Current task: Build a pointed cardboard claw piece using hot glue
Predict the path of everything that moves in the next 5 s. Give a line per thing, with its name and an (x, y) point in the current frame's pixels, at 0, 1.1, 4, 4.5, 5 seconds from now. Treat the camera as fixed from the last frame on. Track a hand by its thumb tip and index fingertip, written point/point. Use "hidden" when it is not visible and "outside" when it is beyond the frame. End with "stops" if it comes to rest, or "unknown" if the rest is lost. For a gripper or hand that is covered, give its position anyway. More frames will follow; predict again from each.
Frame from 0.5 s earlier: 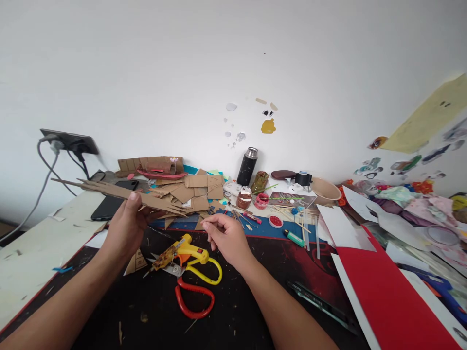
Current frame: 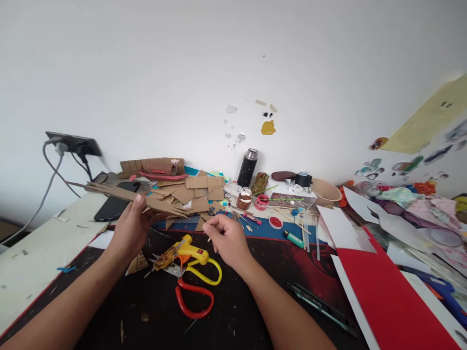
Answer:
left hand: (143, 194)/(155, 196) (148, 197)/(160, 196) (159, 202)/(163, 198) stops
right hand: (203, 225)/(206, 232) (201, 224)/(211, 244) (198, 233)/(196, 234) stops

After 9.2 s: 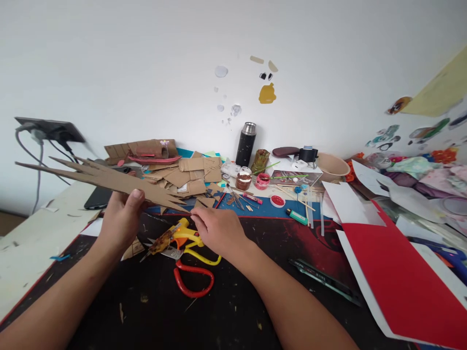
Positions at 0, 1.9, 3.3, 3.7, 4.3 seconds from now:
spiky cardboard claw cutout: (120, 182) (108, 181) (122, 184) stops
left hand: (141, 186)/(144, 176) (134, 182)/(140, 179) (147, 188)/(153, 185) (144, 186)/(150, 186) (138, 183)/(147, 184)
right hand: (193, 217)/(191, 214) (202, 212)/(205, 221) (190, 218)/(195, 222) (193, 218)/(195, 223) (191, 217)/(191, 212)

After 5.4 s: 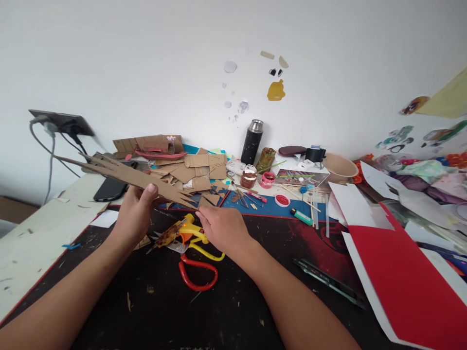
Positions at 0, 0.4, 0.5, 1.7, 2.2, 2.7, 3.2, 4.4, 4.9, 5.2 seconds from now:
spiky cardboard claw cutout: (134, 178) (131, 177) (129, 175) (133, 177) (132, 178) (164, 198) (187, 202) (220, 181) (222, 182) (227, 180)
left hand: (155, 181)/(159, 180) (150, 179)/(155, 181) (148, 178)/(154, 179) (154, 180)/(158, 180) (147, 178)/(156, 178) (146, 183)/(176, 183) (169, 196)/(192, 208) (184, 204)/(174, 221) (185, 200)/(173, 218) (179, 194)/(174, 214)
right hand: (198, 214)/(201, 219) (201, 214)/(201, 217) (202, 212)/(201, 215) (204, 214)/(202, 220) (204, 212)/(200, 215) (201, 199)/(201, 206) (193, 202)/(202, 215) (226, 179)/(227, 196) (228, 177)/(231, 194) (233, 174)/(235, 193)

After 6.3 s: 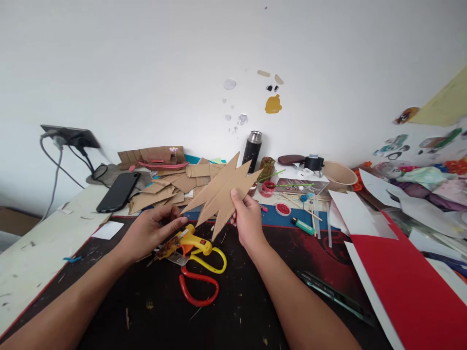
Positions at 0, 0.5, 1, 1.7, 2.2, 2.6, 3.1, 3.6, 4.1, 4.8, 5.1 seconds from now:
spiky cardboard claw cutout: (225, 190) (226, 189) (226, 189) (223, 191) (224, 191) (223, 190) (223, 190) (204, 202) (189, 193) (204, 188) (214, 194)
left hand: (191, 217)/(179, 226) (188, 217)/(179, 225) (184, 211)/(184, 213) (188, 209)/(177, 229) (190, 210)/(176, 229) (187, 210)/(175, 229) (183, 204)/(176, 227) (180, 205)/(182, 215) (179, 203)/(179, 207) (176, 210)/(186, 196) (188, 221)/(197, 205)
right hand: (232, 187)/(233, 204) (231, 186)/(233, 204) (232, 186)/(234, 204) (229, 187)/(231, 205) (230, 187)/(231, 204) (230, 187)/(232, 205) (229, 187)/(231, 203) (215, 196)/(218, 212) (212, 199)/(211, 215) (193, 216)/(195, 209) (206, 201)/(210, 229)

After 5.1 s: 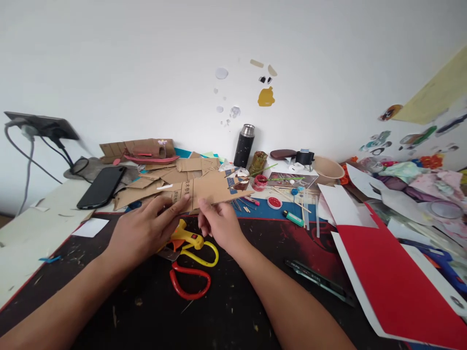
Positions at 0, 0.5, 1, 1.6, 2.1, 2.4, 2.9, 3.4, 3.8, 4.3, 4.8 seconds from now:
spiky cardboard claw cutout: (206, 189) (201, 188) (197, 198) (193, 199) (165, 175) (162, 173) (162, 173) (154, 170) (174, 182) (190, 203) (185, 206)
left hand: (179, 217)/(188, 200) (150, 181)/(162, 186) (182, 223)/(181, 231) (180, 215)/(176, 224) (161, 191)/(160, 194) (162, 190)/(161, 195) (163, 191)/(161, 196) (158, 187)/(155, 195) (170, 198)/(168, 203) (178, 206)/(178, 206) (179, 211)/(179, 211)
right hand: (197, 196)/(202, 223) (211, 187)/(216, 210) (213, 185)/(214, 208) (206, 189)/(210, 212) (199, 194)/(191, 212) (197, 195)/(190, 215) (194, 200)/(195, 214) (194, 202)/(196, 215) (207, 189)/(202, 205) (196, 200)/(197, 210) (190, 206)/(192, 215)

